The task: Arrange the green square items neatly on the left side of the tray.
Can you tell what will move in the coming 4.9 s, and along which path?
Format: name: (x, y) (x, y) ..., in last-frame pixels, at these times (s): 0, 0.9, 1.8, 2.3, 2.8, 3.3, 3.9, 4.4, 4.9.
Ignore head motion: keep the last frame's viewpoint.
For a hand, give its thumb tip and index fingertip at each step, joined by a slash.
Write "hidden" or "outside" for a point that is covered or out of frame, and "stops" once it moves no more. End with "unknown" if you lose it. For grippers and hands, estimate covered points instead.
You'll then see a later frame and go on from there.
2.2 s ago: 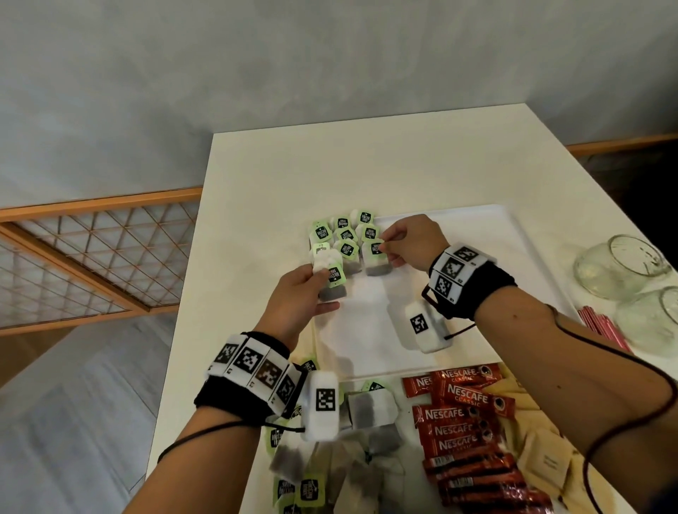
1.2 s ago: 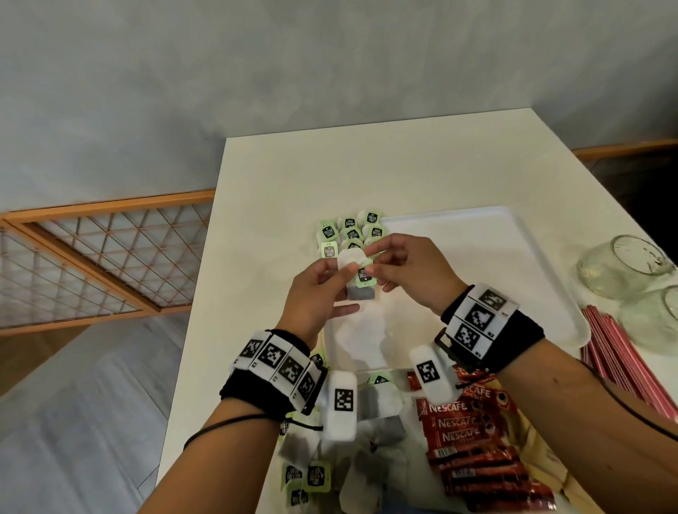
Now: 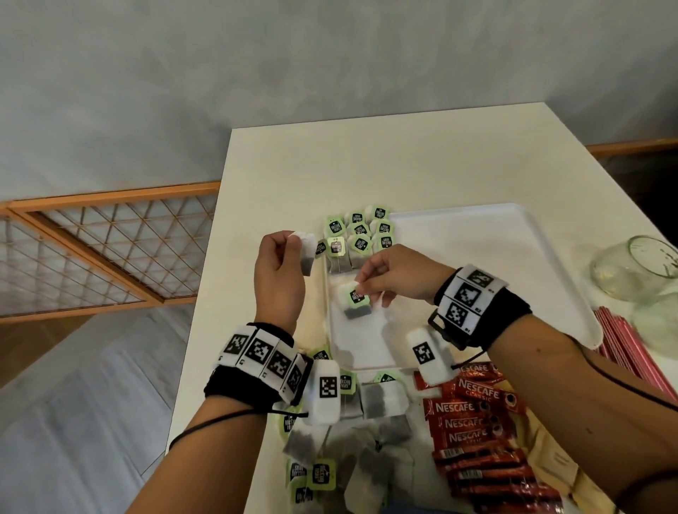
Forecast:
tea bag with green tag: (355, 300) hidden hidden (342, 270) stops
tea bag with green tag: (307, 252) (340, 260) (362, 275) (369, 269) stops
tea bag with green tag: hidden hidden hidden hidden hidden (295, 371) (303, 402) (300, 390) (300, 390)
left hand: (291, 236)/(299, 239) (326, 244)/(335, 246) (358, 258)/(365, 256) (324, 259)/(329, 257) (325, 255)/(329, 254) (287, 367)/(285, 326) (313, 457)/(283, 385) (340, 480)/(345, 386) (362, 460)/(345, 392)
right hand: (359, 292)/(360, 286) (355, 266)/(347, 251) (375, 264)/(378, 264) (374, 256)/(374, 252) (370, 254)/(371, 244) (385, 368)/(380, 355) (383, 414)/(378, 382) (391, 416)/(386, 387) (361, 426)/(364, 392)

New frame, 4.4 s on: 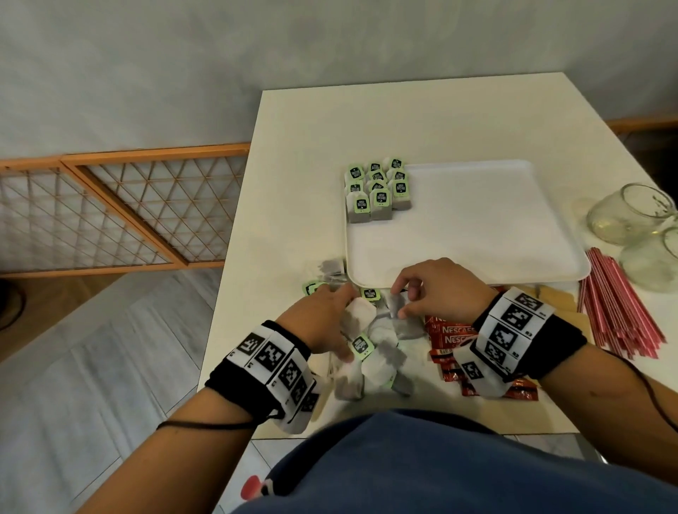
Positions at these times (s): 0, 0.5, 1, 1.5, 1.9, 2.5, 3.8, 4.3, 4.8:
tea bag with green tag: hidden (371, 306) (378, 314) (397, 307) (394, 306) (401, 274) (391, 244) (399, 242) (410, 222)
tea bag with green tag: hidden hidden hidden hidden hidden (360, 263) hidden hidden (365, 209)
left hand: (350, 363)/(357, 297) (369, 350)/(358, 302) (367, 337)/(362, 319) (344, 336)/(320, 294) (352, 335)/(322, 318) (363, 277)/(365, 245) (384, 233)/(381, 239) (393, 231)/(393, 237) (373, 220)/(380, 223)
right hand: (396, 317)/(393, 296) (370, 320)/(374, 299) (384, 317)/(391, 306) (399, 305)/(408, 297) (396, 303)/(406, 296) (406, 276)/(425, 271) (420, 236)/(419, 218) (409, 234)/(404, 220) (411, 213)/(413, 210)

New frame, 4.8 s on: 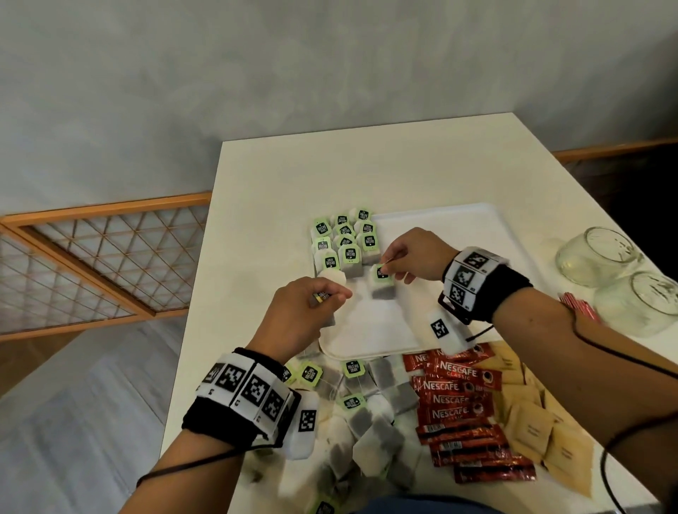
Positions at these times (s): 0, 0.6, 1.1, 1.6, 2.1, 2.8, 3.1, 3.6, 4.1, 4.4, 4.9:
tea bag with green tag: (382, 281) (375, 261) (373, 254) stops
tea bag with green tag: (333, 280) (348, 271) (366, 276) (368, 292) (362, 287) (354, 293) (350, 309) (331, 278) stops
tea bag with green tag: hidden (333, 282) (330, 300) (342, 294) (335, 298) (329, 304) (298, 305) (308, 295) (345, 285) (364, 292) (353, 273)
left hand: (342, 291)/(350, 294) (352, 287)/(344, 265) (341, 292)/(341, 266) (370, 278)/(364, 277) (356, 272)/(353, 279) (350, 276)/(351, 277) (306, 273)/(296, 271) (304, 293)/(289, 258) (343, 283)/(329, 237) (340, 291)/(336, 270) (327, 297)/(326, 285)
right hand: (382, 271)/(384, 268) (367, 241)/(365, 238) (377, 269)/(385, 277) (380, 288)/(379, 289) (379, 279)/(370, 263) (362, 274)/(360, 274) (348, 290)/(349, 292) (332, 262)/(333, 259) (343, 262)/(343, 263) (370, 273)/(371, 277) (361, 263)/(364, 256)

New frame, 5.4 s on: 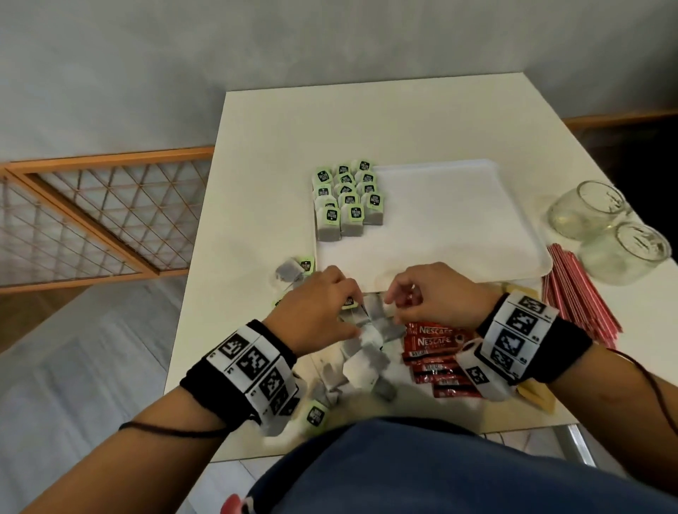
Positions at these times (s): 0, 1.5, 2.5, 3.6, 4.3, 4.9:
tea bag with green tag: hidden (408, 313) (391, 320) (385, 240) (373, 218) (372, 209)
tea bag with green tag: hidden (361, 325) (372, 300) (341, 249) (340, 233) (361, 237)
tea bag with green tag: hidden (343, 290) (348, 265) (320, 238) (319, 231) (322, 232)
left hand: (358, 334)/(361, 300) (359, 312)/(346, 309) (381, 278)/(379, 267) (340, 245)/(344, 248) (341, 238)/(345, 239) (346, 235)/(348, 234)
right hand: (392, 323)/(386, 306) (408, 307)/(392, 304) (376, 293)/(384, 285) (388, 232)/(391, 228) (373, 209)/(381, 197) (369, 256)/(381, 254)

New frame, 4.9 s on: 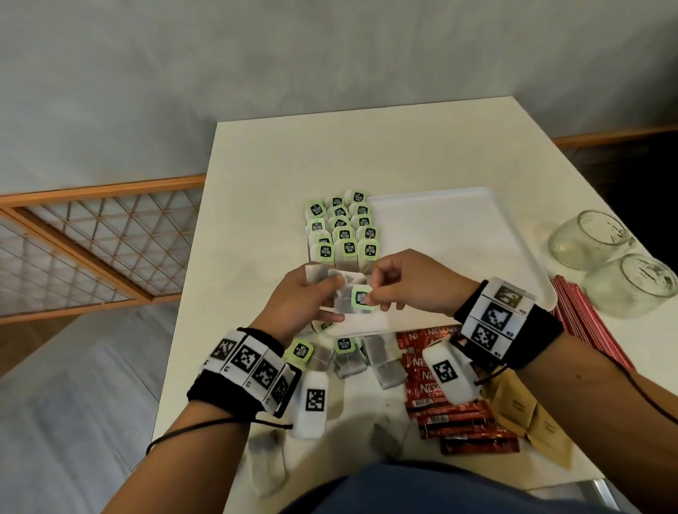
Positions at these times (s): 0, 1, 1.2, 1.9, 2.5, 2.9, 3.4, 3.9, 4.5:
tea bag with green tag: (357, 298) (345, 267) stops
tea bag with green tag: hidden (339, 296) (342, 286) (345, 279) (354, 288) (357, 288) (342, 299) (325, 273) hidden
tea bag with green tag: (317, 274) (305, 281) (307, 273) (309, 264) (321, 271) (321, 273) (277, 263) (270, 257) (332, 261)
left hand: (342, 278)/(344, 275) (327, 288)/(330, 289) (328, 278)/(331, 274) (333, 268)/(337, 264) (350, 265)/(351, 277) (351, 274)/(350, 274) (303, 257)/(309, 260) (288, 244)/(307, 254) (322, 228)/(354, 244)
right hand: (366, 300)/(379, 298) (344, 263)/(341, 249) (363, 276)/(344, 254) (369, 298)/(372, 281) (368, 284)/(370, 276) (365, 281)/(364, 263) (346, 286)/(345, 284) (325, 259)/(329, 255) (339, 301)/(338, 297)

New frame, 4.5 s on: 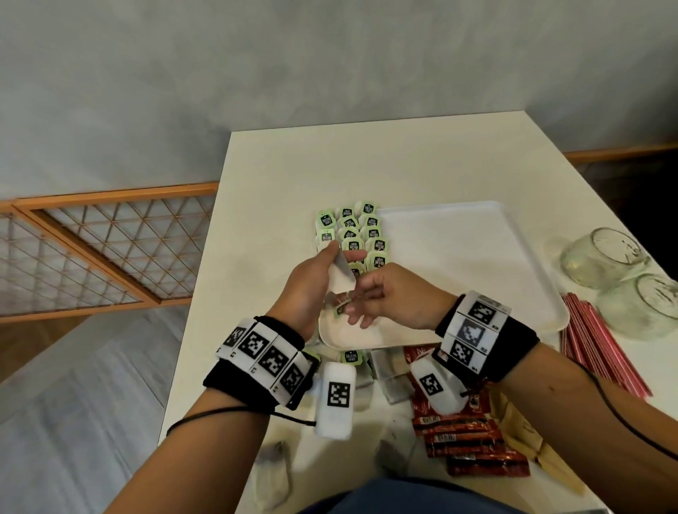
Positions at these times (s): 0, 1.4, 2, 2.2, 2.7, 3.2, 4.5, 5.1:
tea bag with green tag: (341, 273) (390, 293) (381, 280) stops
tea bag with green tag: (271, 474) (271, 474) (271, 474) (271, 474) (273, 459) (330, 430) (332, 370) (353, 360)
tea bag with green tag: (228, 482) (228, 482) (228, 482) (228, 482) (240, 484) (308, 469) hidden hidden
tea bag with green tag: (397, 387) (397, 387) (397, 387) (397, 387) (397, 387) (397, 387) (390, 379) (376, 366)
left hand: (333, 241)/(364, 257) (328, 268)/(332, 269) (322, 279)/(325, 277) (306, 340)/(302, 326) (232, 474)/(245, 417) (311, 453)/(338, 394) (334, 359)/(336, 356) (366, 341)/(373, 348)
right hand: (348, 313)/(347, 310) (391, 284)/(395, 278) (379, 273)/(389, 258) (378, 292)/(382, 279) (364, 329)/(366, 317) (389, 378)/(386, 355) (397, 395)/(378, 365) (385, 353)/(371, 340)

